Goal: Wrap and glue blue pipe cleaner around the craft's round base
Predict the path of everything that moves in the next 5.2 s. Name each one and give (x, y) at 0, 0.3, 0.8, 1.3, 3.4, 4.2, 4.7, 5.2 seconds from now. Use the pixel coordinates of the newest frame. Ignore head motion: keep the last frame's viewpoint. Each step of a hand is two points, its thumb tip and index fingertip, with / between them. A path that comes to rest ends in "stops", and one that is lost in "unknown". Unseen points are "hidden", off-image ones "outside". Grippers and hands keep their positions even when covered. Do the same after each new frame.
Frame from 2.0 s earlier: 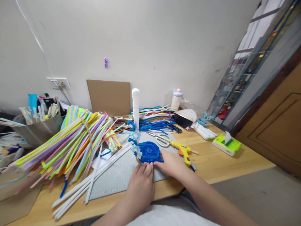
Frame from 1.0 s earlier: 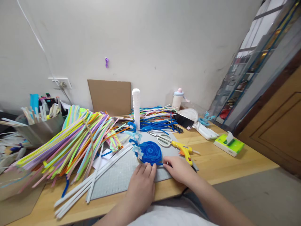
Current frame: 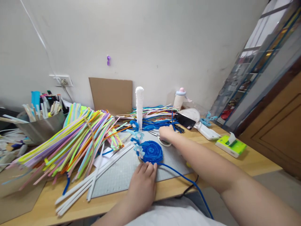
flower craft with round blue base and white stem: (150, 152) (150, 151) (150, 151) (150, 152) (156, 145) (150, 144) (142, 140) (140, 139)
long blue pipe cleaner: (191, 181) (192, 181) (172, 168) (180, 175) (193, 161) (187, 156) (212, 188) (177, 138)
white-handled scissors: (161, 137) (162, 133) (184, 171) (189, 196) (192, 181) (176, 169) (163, 145) (158, 143)
left hand: (152, 179)/(158, 165) (152, 179)/(158, 165) (151, 178)/(157, 165) (141, 173)/(142, 165) (162, 157)/(155, 140) (155, 154)/(150, 137) (150, 147)/(146, 143) (147, 144)/(142, 138)
right hand: (159, 138)/(161, 135) (159, 131)/(160, 131) (183, 166)/(184, 177) (184, 203)/(189, 198) (189, 189)/(194, 186) (174, 173)/(180, 174) (161, 151)/(166, 146) (154, 148)/(159, 143)

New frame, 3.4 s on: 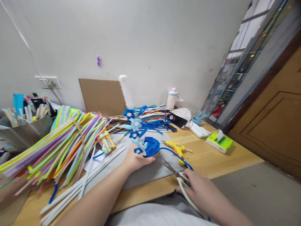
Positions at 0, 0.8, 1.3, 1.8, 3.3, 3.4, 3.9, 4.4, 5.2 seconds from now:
flower craft with round blue base and white stem: (148, 146) (141, 145) (134, 141) (132, 140) (134, 140) (135, 141) (135, 143) stops
long blue pipe cleaner: (182, 160) (175, 155) (198, 185) (166, 138) (166, 135) (167, 135) (177, 145) (191, 159) (191, 159)
white-handled scissors: (181, 180) (167, 169) (155, 145) (150, 144) (151, 144) (152, 145) (154, 134) (181, 119) (182, 127)
left hand: (153, 158)/(147, 140) (146, 155)/(142, 138) (142, 148)/(138, 144) (139, 145)/(135, 140) (141, 146)/(138, 143) (141, 146)/(137, 143) unknown
right hand: (179, 187)/(184, 184) (165, 172)/(171, 173) (153, 151)/(158, 147) (146, 149)/(152, 144) (148, 148)/(153, 144) (148, 148)/(153, 145) (149, 137)/(154, 140) (184, 112)/(177, 120) (177, 128)/(183, 132)

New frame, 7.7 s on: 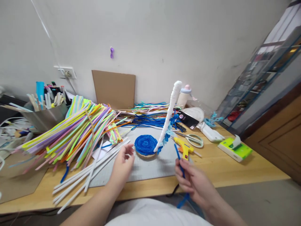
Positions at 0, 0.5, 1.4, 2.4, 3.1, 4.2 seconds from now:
long blue pipe cleaner: (183, 175) (160, 194) (155, 199) (122, 194) (124, 193) (132, 197)
yellow hot glue gun: (184, 148) (184, 148) (190, 168) (154, 159) (159, 161) (169, 163)
left hand: (136, 158)/(137, 147) (136, 154)/(139, 162) (131, 156)/(134, 164) (131, 161)/(130, 173) stops
right hand: (177, 161)/(177, 165) (178, 150)/(186, 163) (181, 174)/(181, 170) (147, 163)/(146, 159) (152, 165)/(151, 161) (164, 165)/(164, 165)

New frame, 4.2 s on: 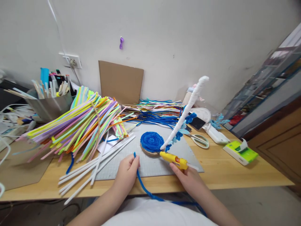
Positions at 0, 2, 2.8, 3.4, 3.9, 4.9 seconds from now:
long blue pipe cleaner: (150, 195) (169, 194) (167, 193) (168, 194) stops
yellow hot glue gun: (175, 161) (183, 147) (176, 153) (181, 152) (182, 150) hidden
left hand: (139, 156)/(137, 168) (146, 141)/(145, 146) stops
right hand: (172, 163)/(170, 163) (182, 149)/(177, 149) (175, 157)/(169, 156) (179, 155)/(174, 154) (181, 153)/(176, 152) unknown

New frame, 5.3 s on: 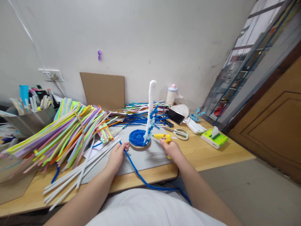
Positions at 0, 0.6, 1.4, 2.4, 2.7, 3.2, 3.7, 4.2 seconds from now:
long blue pipe cleaner: (149, 185) (153, 183) (141, 155) (145, 157) (135, 152) (134, 152) (134, 151) (141, 154)
left hand: (127, 142)/(128, 148) (129, 144)/(128, 145) (135, 153)/(135, 154) (126, 145)/(131, 136) (128, 143)/(132, 140) (128, 145)/(133, 141) (133, 151)/(135, 140) (133, 151)/(135, 143)

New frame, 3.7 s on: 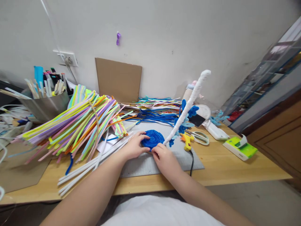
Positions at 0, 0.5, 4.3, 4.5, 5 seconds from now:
long blue pipe cleaner: (151, 150) (160, 155) (214, 169) (215, 169) (217, 170)
left hand: (150, 150)/(152, 139) (149, 150)/(151, 141) (148, 163)/(157, 152) (149, 163)/(157, 152) (155, 161)/(160, 153)
right hand: (153, 151)/(151, 155) (165, 159)/(162, 159) (167, 146)/(164, 143) stops

